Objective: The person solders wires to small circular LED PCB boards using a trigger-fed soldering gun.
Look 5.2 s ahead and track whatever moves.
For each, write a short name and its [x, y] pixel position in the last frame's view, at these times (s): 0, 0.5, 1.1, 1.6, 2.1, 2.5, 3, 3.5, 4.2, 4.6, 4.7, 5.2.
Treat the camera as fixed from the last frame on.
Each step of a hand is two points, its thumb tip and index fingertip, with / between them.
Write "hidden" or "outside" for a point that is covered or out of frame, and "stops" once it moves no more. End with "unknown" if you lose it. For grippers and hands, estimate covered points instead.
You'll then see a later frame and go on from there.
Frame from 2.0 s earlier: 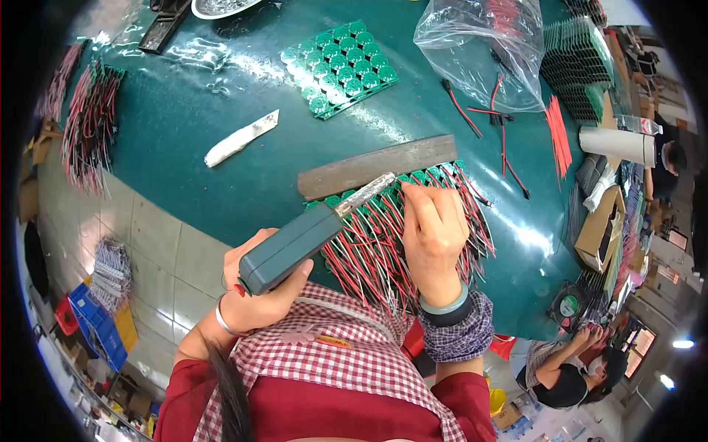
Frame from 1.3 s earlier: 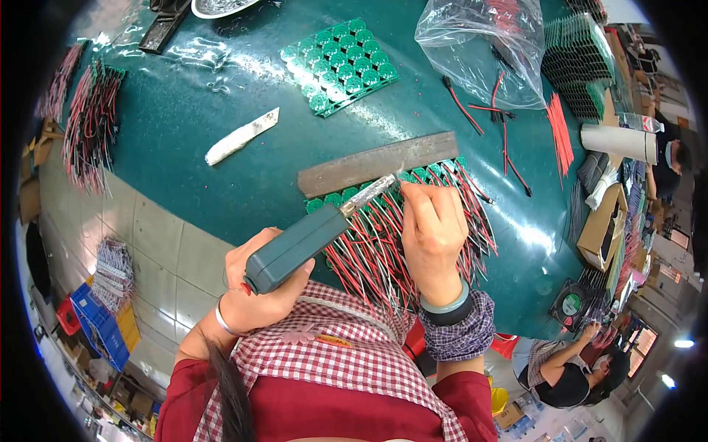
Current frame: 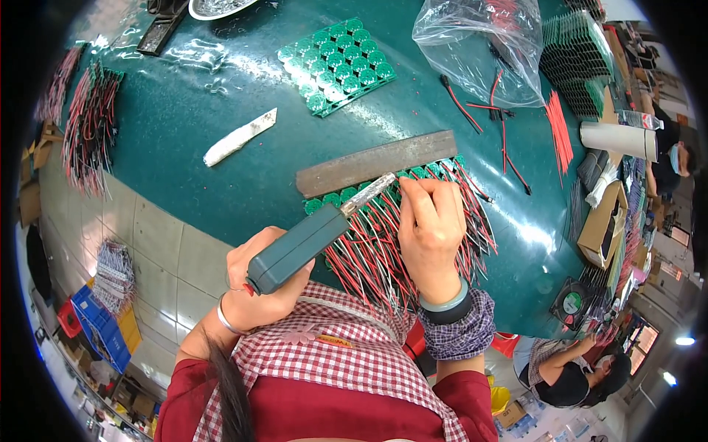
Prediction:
dark green soldering gun: [304, 242] [294, 247] [311, 241] [319, 235] [307, 242] [299, 239] [284, 235] [276, 234] [288, 247] stops
red and black connector wire: [517, 172] [517, 172] [517, 172] [517, 172] [517, 172] [517, 172] [506, 160] [450, 190] hidden hidden hidden hidden
left hand: [304, 261]/[304, 247] [304, 264]/[301, 248] [315, 260]/[313, 242] [319, 254]/[319, 238] [314, 261]/[313, 246] [314, 261]/[314, 243] [305, 256]/[298, 234] [293, 262]/[288, 239] [292, 266]/[288, 251] stops

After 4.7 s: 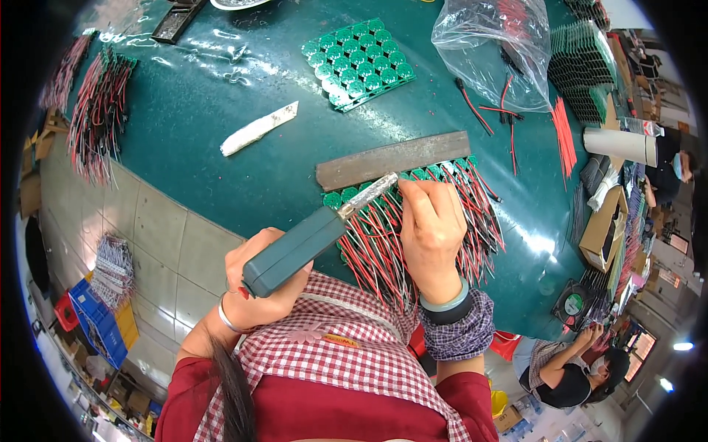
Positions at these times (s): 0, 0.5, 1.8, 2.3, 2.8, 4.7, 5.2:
dark green soldering gun: [300, 246] [304, 245] [289, 240] [287, 243] [284, 246] [280, 253] [287, 253]
red and black connector wire: [512, 147] [512, 147] [517, 144] [528, 185] [406, 193] hidden hidden
right hand: [410, 193]/[406, 182] [411, 194]/[407, 182] [516, 160]/[520, 161] [526, 194]/[523, 182] [420, 208]/[417, 191] [401, 197]/[397, 178] [396, 197]/[396, 187]

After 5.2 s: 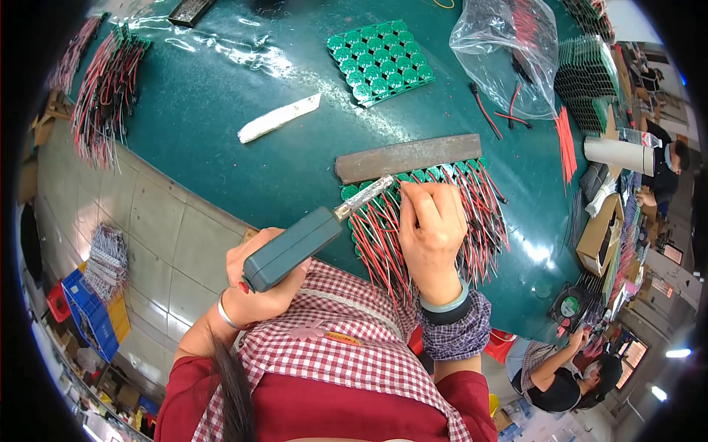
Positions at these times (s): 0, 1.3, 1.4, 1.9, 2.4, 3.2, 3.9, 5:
dark green soldering gun: [298, 245] [289, 238] [288, 238] [275, 237] [278, 249] [284, 250] [285, 252] [263, 242]
red and black connector wire: [512, 118] [512, 118] [505, 116] [463, 158] hidden hidden hidden hidden
left hand: [302, 261]/[299, 243] [300, 259]/[301, 237] [301, 258]/[302, 236] [304, 264]/[297, 241] [290, 268]/[287, 246] [292, 264]/[287, 251] [291, 268]/[288, 251] [284, 260]/[281, 240]
right hand: [408, 194]/[409, 184] [515, 125]/[516, 118] [504, 120]/[506, 114] [472, 170]/[470, 156] [399, 200]/[394, 187] [396, 202]/[394, 188] unknown

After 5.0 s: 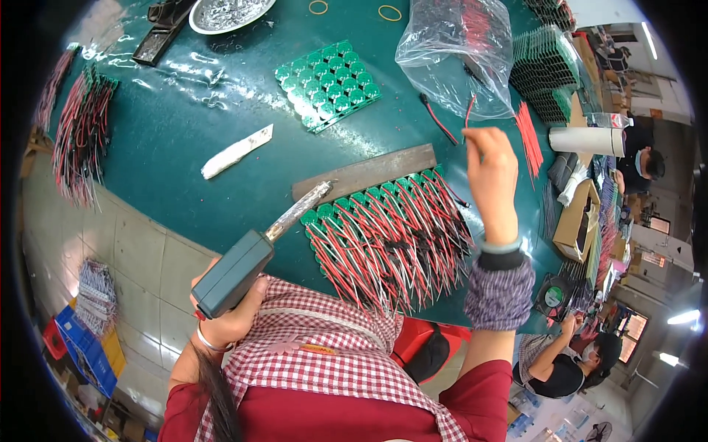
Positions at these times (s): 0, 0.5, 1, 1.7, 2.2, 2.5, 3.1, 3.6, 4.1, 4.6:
dark green soldering gun: [238, 269] [245, 270] [235, 278] [247, 282] [246, 283] [243, 286] [250, 284] [238, 289] [234, 280] [236, 280]
red and black connector wire: [468, 114] [463, 103] [321, 216] hidden hidden hidden hidden hidden hidden hidden
red and black connector wire: [437, 120] [437, 120] [437, 120] [437, 120] [437, 120] [437, 120] [437, 120] [437, 120] [437, 120] [457, 144]
left hand: [259, 284]/[254, 265] [266, 283]/[261, 265] [257, 292]/[251, 271] [258, 294]/[249, 277] [257, 292]/[250, 280] [255, 294]/[248, 282] [257, 298]/[249, 283] [256, 297]/[249, 280] [254, 293]/[249, 273] [256, 290]/[249, 268]
right hand: [473, 138]/[469, 133] [468, 105]/[469, 106] [345, 223]/[338, 214] [349, 222]/[340, 213] [349, 222]/[342, 213] [347, 223]/[341, 213] [346, 222]/[341, 212] [350, 221]/[343, 212] [453, 148]/[455, 143] [467, 169]/[457, 153]

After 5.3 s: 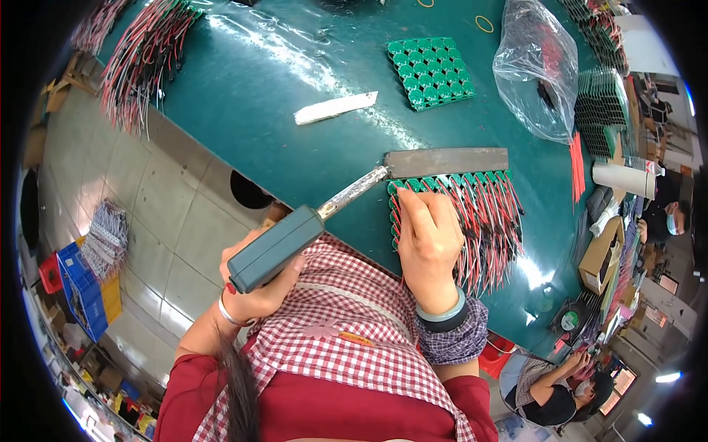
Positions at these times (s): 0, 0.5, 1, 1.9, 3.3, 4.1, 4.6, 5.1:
dark green soldering gun: [282, 245] [291, 245] [294, 248] [291, 251] [270, 240] [256, 262] [249, 252] [231, 226]
green PCB panel with soldered wires: [407, 190] [407, 190] [407, 190] [407, 190] [407, 190] [407, 190] [407, 190] [450, 236]
green PCB panel with soldered wires: [486, 210] [486, 210] [486, 210] [486, 210] [478, 206] [564, 278] [480, 235] [475, 239]
left hand: [298, 264]/[295, 243] [299, 260]/[298, 243] [300, 262]/[294, 248] [298, 264]/[292, 248] [295, 259]/[289, 245] [292, 273]/[279, 253] [285, 263]/[270, 240] [269, 240]/[253, 219]
right hand: [406, 204]/[405, 192] [405, 205]/[401, 193] [404, 205]/[400, 193] [400, 205]/[401, 193] [486, 190]/[507, 179] [584, 295]/[595, 301] [499, 226]/[512, 225] [493, 249]/[510, 228]

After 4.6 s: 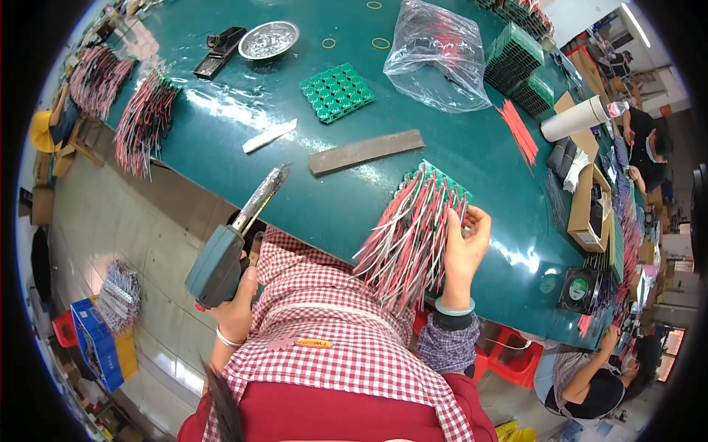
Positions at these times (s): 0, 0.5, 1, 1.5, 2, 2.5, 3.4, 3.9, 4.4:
dark green soldering gun: [219, 262] [205, 243] [131, 308] [141, 324] [140, 275] [157, 242] [244, 206] [272, 207] [271, 213]
green PCB panel with soldered wires: [404, 227] [397, 235] [147, 109] hidden hidden hidden hidden hidden hidden
green PCB panel with soldered wires: [427, 220] [425, 226] [148, 88] [145, 103] [134, 97] stops
bare green PCB panel: [336, 92] [336, 92] [336, 92] [336, 92] [336, 92] [349, 118] [420, 187] [410, 192] [408, 188]
bare green PCB panel: hidden hidden hidden hidden hidden [351, 125] [349, 208] stops
left hand: [249, 271]/[235, 253] [234, 252]/[222, 237] [143, 287]/[132, 287] [154, 308]/[144, 309] [158, 265]/[148, 261] [186, 236]/[175, 222] [275, 226]/[269, 208] [303, 229]/[292, 204] [303, 237]/[285, 208]
right hand: [451, 210]/[467, 206] [450, 233]/[468, 212] [220, 54]/[226, 39] [164, 76]/[179, 74] [314, 109]/[333, 54] [337, 161]/[372, 96] [397, 215]/[435, 171] [390, 222]/[425, 177] [386, 217]/[424, 173]

